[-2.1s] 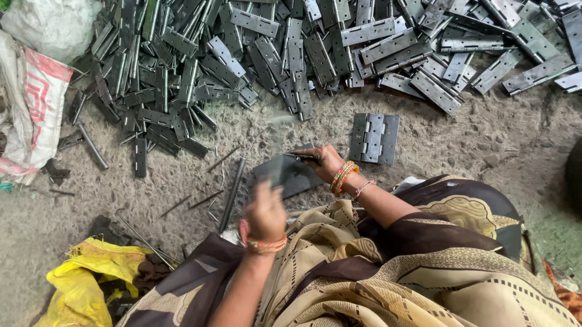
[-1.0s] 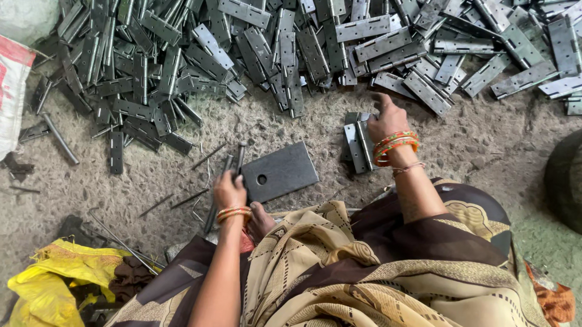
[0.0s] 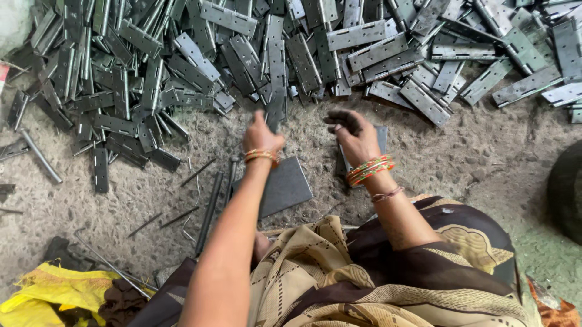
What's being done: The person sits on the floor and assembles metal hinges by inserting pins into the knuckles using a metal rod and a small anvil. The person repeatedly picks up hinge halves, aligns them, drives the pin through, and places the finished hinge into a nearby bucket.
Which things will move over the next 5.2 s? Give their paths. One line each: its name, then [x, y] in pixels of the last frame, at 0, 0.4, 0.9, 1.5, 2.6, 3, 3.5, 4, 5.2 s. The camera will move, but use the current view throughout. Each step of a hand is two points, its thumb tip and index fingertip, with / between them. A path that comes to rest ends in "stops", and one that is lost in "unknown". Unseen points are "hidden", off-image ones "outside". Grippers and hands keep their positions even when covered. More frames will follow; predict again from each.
steel hinge: [276, 111] [253, 152] [263, 179] [300, 172] [287, 172] [283, 195] [311, 202] [305, 189] [297, 180]
left hand: [274, 136]/[260, 119] [247, 154]/[249, 159] [267, 191]/[254, 183] [304, 190]/[294, 182] [273, 181]/[281, 181] [254, 183]/[254, 177] [303, 209]/[295, 208] [250, 219]/[242, 217] [233, 198]/[225, 201]
right hand: [336, 127]/[329, 112] [316, 145]/[309, 136] [314, 147]/[308, 140] [294, 170]/[309, 157] [296, 171]/[293, 161] [306, 164]/[301, 166] [308, 203]/[307, 200] [307, 193]/[306, 185] [301, 185]/[291, 176]

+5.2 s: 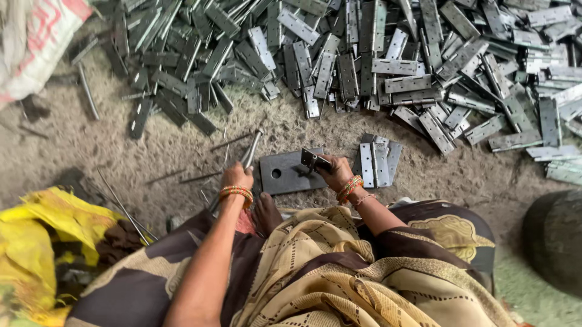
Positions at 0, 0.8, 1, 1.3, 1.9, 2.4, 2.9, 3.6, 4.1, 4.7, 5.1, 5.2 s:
metal rod hammer: [250, 151] [296, 148] [279, 101] [287, 144] [149, 85] [278, 152] [249, 154] [255, 157] stops
steel hinge: [316, 162] [314, 165] [315, 161] [312, 162] [311, 163] [310, 156] [373, 157] [362, 137] stops
left hand: [250, 167]/[240, 169] [285, 170]/[284, 165] [266, 159]/[269, 150] [290, 177]/[290, 165] [242, 173]/[241, 155] [270, 171]/[266, 170] [240, 174]/[235, 174] [276, 163]/[274, 159] [312, 119]/[309, 114] [325, 87]/[314, 87] [317, 83]/[312, 87] [313, 84]/[310, 90]
right hand: [317, 168]/[312, 157] [317, 168]/[312, 157] [317, 166]/[312, 155] [315, 166]/[310, 155] [315, 166]/[310, 154] [315, 161]/[314, 153] [370, 155]/[380, 147] [378, 143]/[377, 135] [362, 126]/[359, 120] stops

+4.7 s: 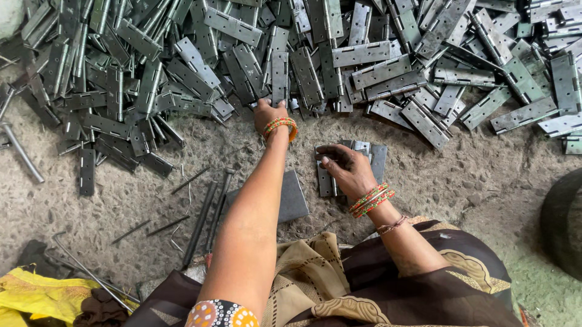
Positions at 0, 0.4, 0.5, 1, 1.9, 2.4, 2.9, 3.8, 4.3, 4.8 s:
steel hinge: [280, 80] [277, 84] [278, 92] [203, 136] [296, 190] [289, 214] [326, 222] [323, 224] [319, 228] [323, 223]
left hand: [283, 103]/[270, 105] [271, 100]/[268, 106] [266, 105]/[264, 112] [223, 164]/[212, 164] [294, 203]/[286, 198] [267, 206]/[273, 200] [292, 248]/[283, 235] [297, 256]/[293, 252] [292, 247]/[300, 249] [296, 243]/[300, 242]
right hand: [324, 160]/[320, 151] [321, 160]/[320, 150] [322, 159]/[320, 150] [311, 171]/[307, 163] [294, 181]/[298, 170] [302, 203]/[300, 197] [343, 196]/[346, 193] [341, 194]/[342, 187] [337, 200]/[337, 193] [338, 201]/[340, 194]

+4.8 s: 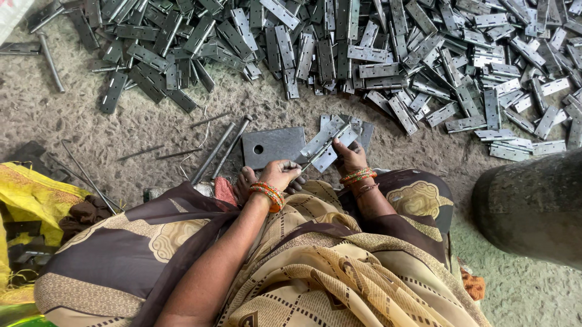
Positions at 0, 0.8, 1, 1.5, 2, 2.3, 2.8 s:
metal rod hammer: [231, 147] [231, 147] [231, 147] [231, 147] [231, 147] [233, 128] [250, 72]
steel hinge: [329, 144] [330, 139] [327, 136] [310, 126] [308, 120] [307, 123] [305, 125]
left hand: [299, 168]/[302, 170] [291, 167]/[285, 162] [274, 158]/[268, 154] [213, 148]/[207, 148] [220, 160]/[212, 154] [219, 152]/[214, 145] [239, 113]/[242, 118]
right hand: [337, 139]/[338, 136] [334, 139]/[338, 137] [329, 138]/[331, 136] [307, 132]/[308, 127] [307, 123]/[306, 115] [306, 126]/[308, 112] [304, 129]/[306, 114]

